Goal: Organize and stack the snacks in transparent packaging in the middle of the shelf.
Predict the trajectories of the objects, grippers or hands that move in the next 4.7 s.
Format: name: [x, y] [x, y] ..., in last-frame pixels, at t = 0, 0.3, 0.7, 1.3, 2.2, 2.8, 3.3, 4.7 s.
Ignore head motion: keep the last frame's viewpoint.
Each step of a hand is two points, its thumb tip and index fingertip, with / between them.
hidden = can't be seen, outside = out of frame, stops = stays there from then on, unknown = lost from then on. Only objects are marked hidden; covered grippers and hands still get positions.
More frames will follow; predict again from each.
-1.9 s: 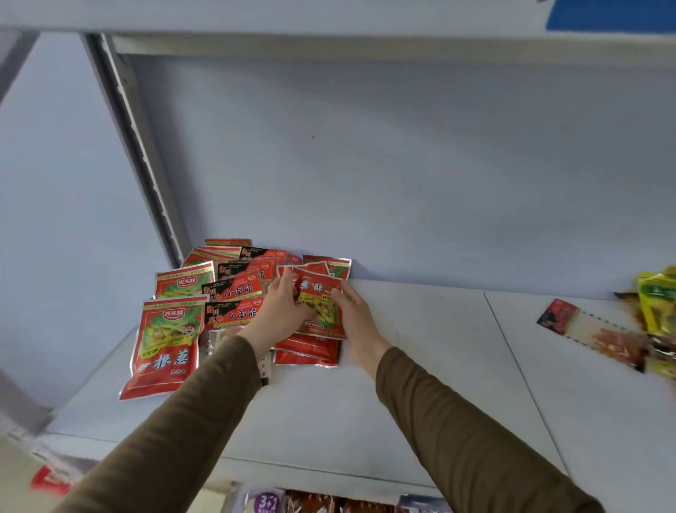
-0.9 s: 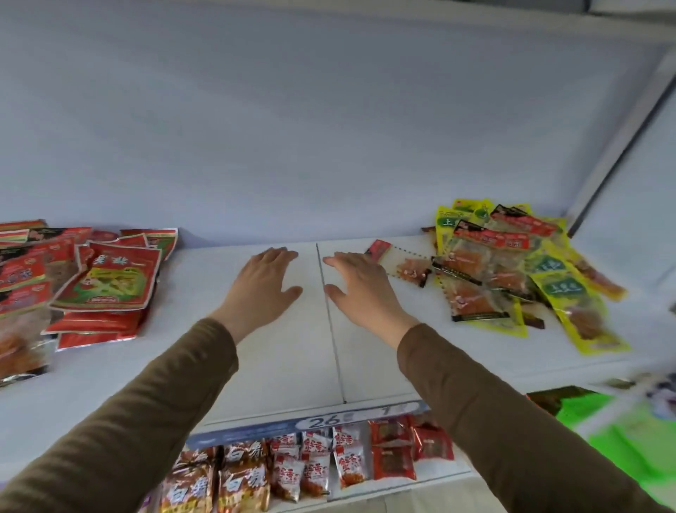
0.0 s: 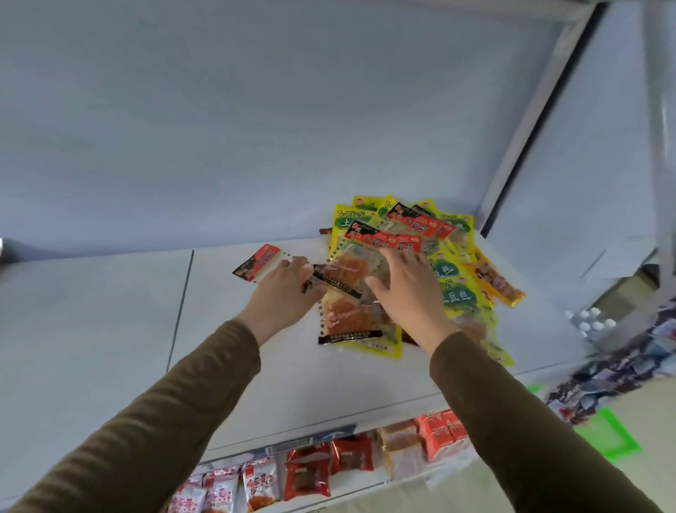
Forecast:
stack of transparent snack packets: [361, 264] [366, 262] [363, 256] [368, 257] [421, 174] [335, 255] [313, 270] [329, 276]
left hand: [324, 284]/[306, 262] [342, 254]/[305, 255] [349, 271]/[312, 257] [353, 288]/[322, 252] [329, 265]/[324, 253] [367, 267]/[332, 252] [340, 279]/[304, 262] [281, 258]/[325, 273]
right hand: [369, 274]/[386, 247] [392, 263]/[416, 230] [395, 248]/[419, 218] [376, 272]/[416, 216] [425, 197]/[471, 167] [358, 262]/[382, 208] [406, 231]/[449, 194] [344, 229]/[331, 226]

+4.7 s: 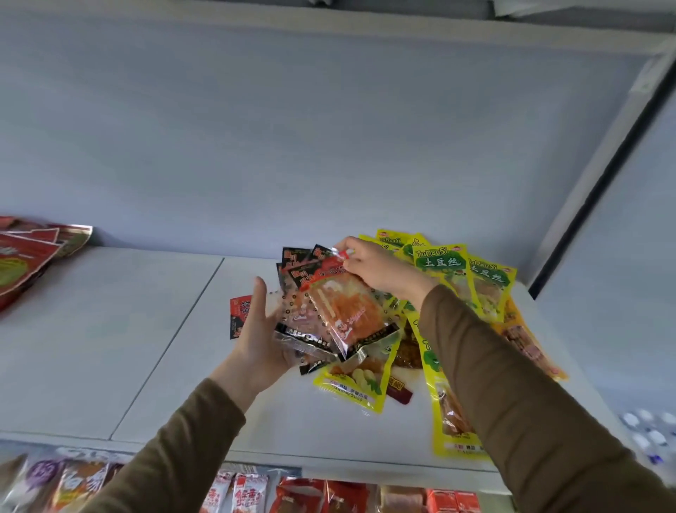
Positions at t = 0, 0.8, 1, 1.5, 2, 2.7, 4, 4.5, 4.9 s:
stack of transparent snack packets: [327, 305] [275, 309] [217, 311] [202, 322] [216, 311] [208, 293] [110, 272] [93, 296] [81, 269]
transparent snack packet with red header: [247, 315] [247, 315] [247, 315] [269, 299] [235, 267] [192, 283] hidden hidden hidden
left hand: [270, 279]/[318, 301] [274, 316]/[272, 309] [217, 320]/[212, 313] [202, 330]/[194, 325] [227, 313]/[219, 306] [211, 308]/[200, 292] [71, 261]/[34, 226] [55, 271]/[38, 220] [131, 269]/[135, 232]
right hand: [344, 260]/[332, 255] [321, 238]/[318, 236] [289, 278]/[284, 267] [276, 304]/[292, 287] [246, 275]/[250, 287] [211, 283]/[255, 268] [64, 257]/[79, 241] [63, 276]/[71, 255] [155, 275]/[162, 259]

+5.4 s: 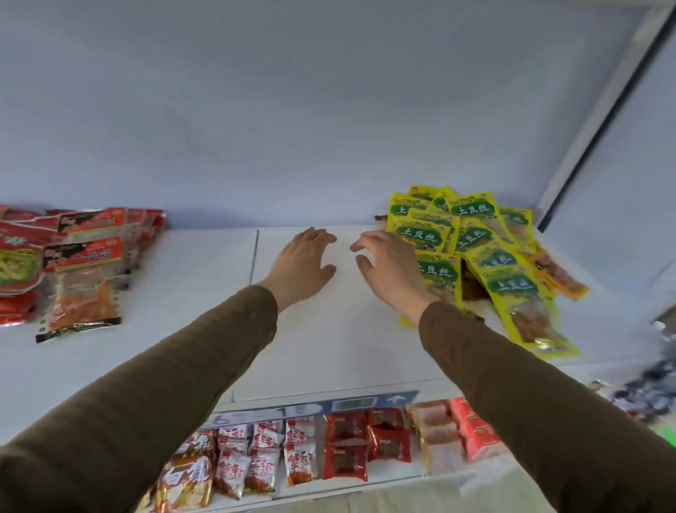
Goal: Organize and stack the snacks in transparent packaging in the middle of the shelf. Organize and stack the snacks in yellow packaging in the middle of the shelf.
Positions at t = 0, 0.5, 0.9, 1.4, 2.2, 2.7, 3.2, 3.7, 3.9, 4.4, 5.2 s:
stack of yellow snack packets: [433, 275] [427, 280] [416, 258] [413, 236] [442, 207] [430, 228] [421, 234] [414, 239] [424, 238] [457, 240] [353, 244]
left hand: [331, 262]/[331, 233] [421, 276]/[393, 238] [414, 251]/[377, 213] [406, 225]/[403, 217] [469, 212]/[454, 211] [450, 242]/[439, 226] [445, 248]/[426, 233] [438, 251]/[422, 237] [447, 248]/[431, 236] [491, 248]/[472, 238] [386, 243]/[369, 240]
right hand: [361, 256]/[354, 249] [442, 283]/[455, 236] [432, 252]/[450, 209] [436, 219]/[456, 184] [444, 203]/[443, 200] [522, 303]/[522, 246] [508, 280]/[519, 247] [543, 244]/[523, 236] [538, 235]/[520, 230] [463, 236]/[470, 211] [360, 240]/[350, 243]

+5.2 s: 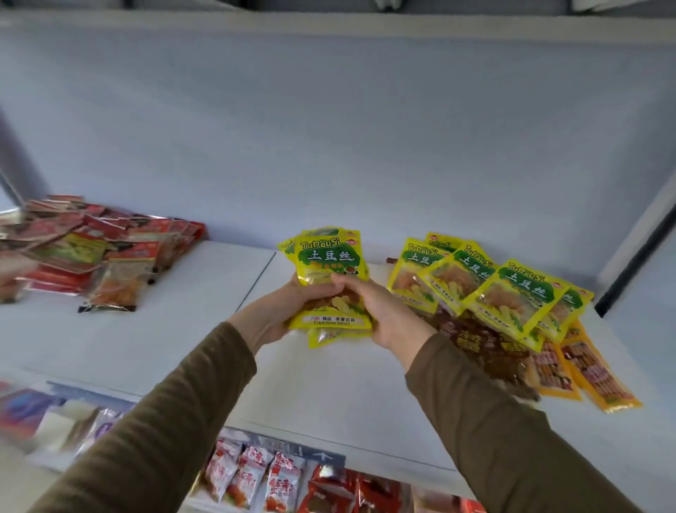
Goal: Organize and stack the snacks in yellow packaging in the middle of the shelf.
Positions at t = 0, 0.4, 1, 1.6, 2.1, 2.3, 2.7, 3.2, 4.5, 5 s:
stack of yellow snack packets: [330, 282] [31, 228] [41, 233] [52, 238] [322, 241] stops
stack of yellow snack packets: [502, 294] [502, 294] [502, 294] [502, 294] [502, 294] [502, 294] [502, 294] [487, 291] [503, 286] [501, 263]
left hand: [346, 289]/[344, 281] [198, 260]/[199, 247] [191, 276]/[167, 237] [190, 268]/[184, 235] [253, 278]/[253, 239] [292, 289]/[294, 251] [405, 316]/[403, 273] [461, 306]/[458, 271] [514, 299]/[497, 268] [496, 231]/[514, 257]
right hand: [329, 280]/[328, 281] [201, 257]/[212, 256] [195, 252]/[215, 247] [212, 258]/[234, 245] [278, 279]/[286, 259] [319, 290]/[326, 270] [429, 315]/[433, 292] [541, 301]/[568, 292] [532, 284]/[539, 273] [525, 258]/[536, 239]

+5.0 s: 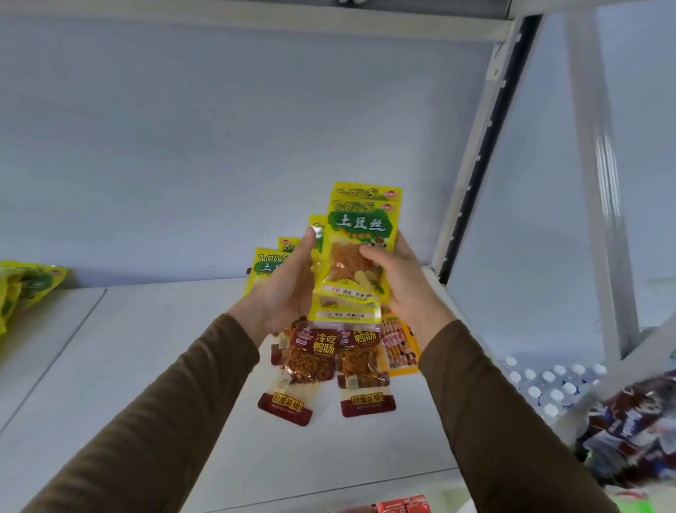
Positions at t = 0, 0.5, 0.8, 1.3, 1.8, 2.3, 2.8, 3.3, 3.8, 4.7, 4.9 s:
stack of yellow snack packets: [355, 254] [241, 271] [230, 291] [237, 290] [238, 289] [211, 289] [257, 278] [235, 286] [127, 291] [67, 330] [61, 333]
left hand: [317, 231]/[347, 251] [244, 282]/[246, 272] [233, 295]/[240, 292] [239, 295]/[249, 294] [237, 292]/[250, 292] [208, 290]/[223, 286] [182, 255]/[250, 266] [230, 302]/[231, 292] [81, 293]/[83, 298] [48, 326]/[11, 288] [45, 326]/[23, 289]
right hand: [357, 251]/[367, 230] [352, 259]/[362, 256] [329, 279]/[359, 262] [307, 265]/[341, 257] [276, 261]/[293, 262] [310, 245]/[311, 237] [277, 287]/[281, 254] [234, 282]/[248, 262] [117, 298]/[128, 283] [62, 310]/[85, 294] [56, 309]/[75, 294]

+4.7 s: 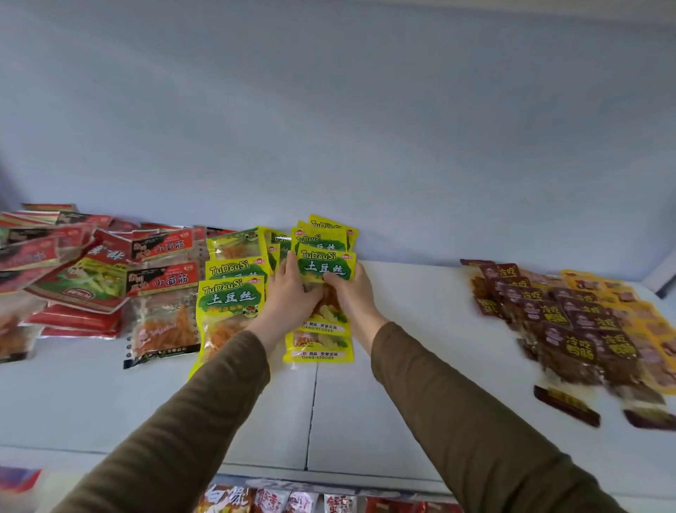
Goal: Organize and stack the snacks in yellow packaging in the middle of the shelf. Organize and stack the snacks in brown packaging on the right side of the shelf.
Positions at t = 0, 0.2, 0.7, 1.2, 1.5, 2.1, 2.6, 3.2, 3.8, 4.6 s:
stack of yellow snack packets: [322, 293] [319, 295] [308, 304] stops
stack of brown snack packets: [544, 328] [544, 328] [544, 328] [544, 328] [544, 328] [547, 328] [521, 312] [522, 301] [499, 294] [377, 295]
left hand: [322, 287]/[287, 250] [320, 287]/[294, 252] [315, 287]/[288, 252] [372, 303]/[357, 266] [468, 338]/[451, 295] [542, 323]/[485, 287] [519, 299]/[473, 273] [523, 305]/[497, 280] [489, 289]/[472, 270] [359, 298]/[341, 269]
right hand: [324, 274]/[334, 263] [322, 273]/[328, 262] [327, 281]/[335, 264] [395, 307]/[405, 279] [484, 333]/[489, 305] [573, 369]/[581, 326] [525, 339]/[533, 296] [521, 331]/[528, 288] [498, 282]/[494, 274] [371, 285]/[378, 287]

